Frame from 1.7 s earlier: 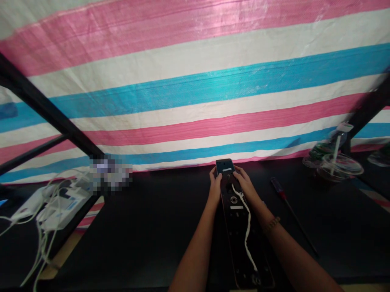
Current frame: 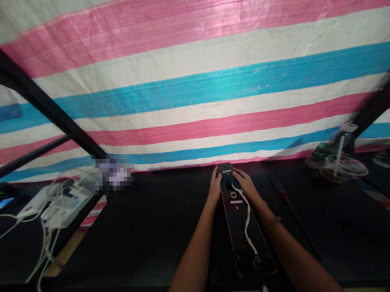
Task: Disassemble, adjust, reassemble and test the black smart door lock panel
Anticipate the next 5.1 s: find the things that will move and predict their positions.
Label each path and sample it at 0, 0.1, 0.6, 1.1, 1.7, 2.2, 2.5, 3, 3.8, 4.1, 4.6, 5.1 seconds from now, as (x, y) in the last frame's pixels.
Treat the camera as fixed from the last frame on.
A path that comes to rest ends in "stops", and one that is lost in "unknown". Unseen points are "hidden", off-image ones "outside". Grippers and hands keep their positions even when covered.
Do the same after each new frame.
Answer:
black smart door lock panel: (239, 214) (239, 214) (239, 214) (238, 213) (241, 223) (242, 228) (243, 229) (239, 217) (239, 212) (240, 218) (241, 221) (242, 225)

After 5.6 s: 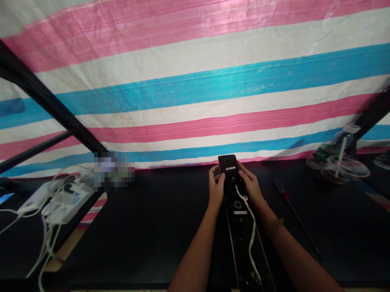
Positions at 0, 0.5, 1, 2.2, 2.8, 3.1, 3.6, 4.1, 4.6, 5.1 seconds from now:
black smart door lock panel: (243, 225) (241, 216) (240, 211) (242, 221) stops

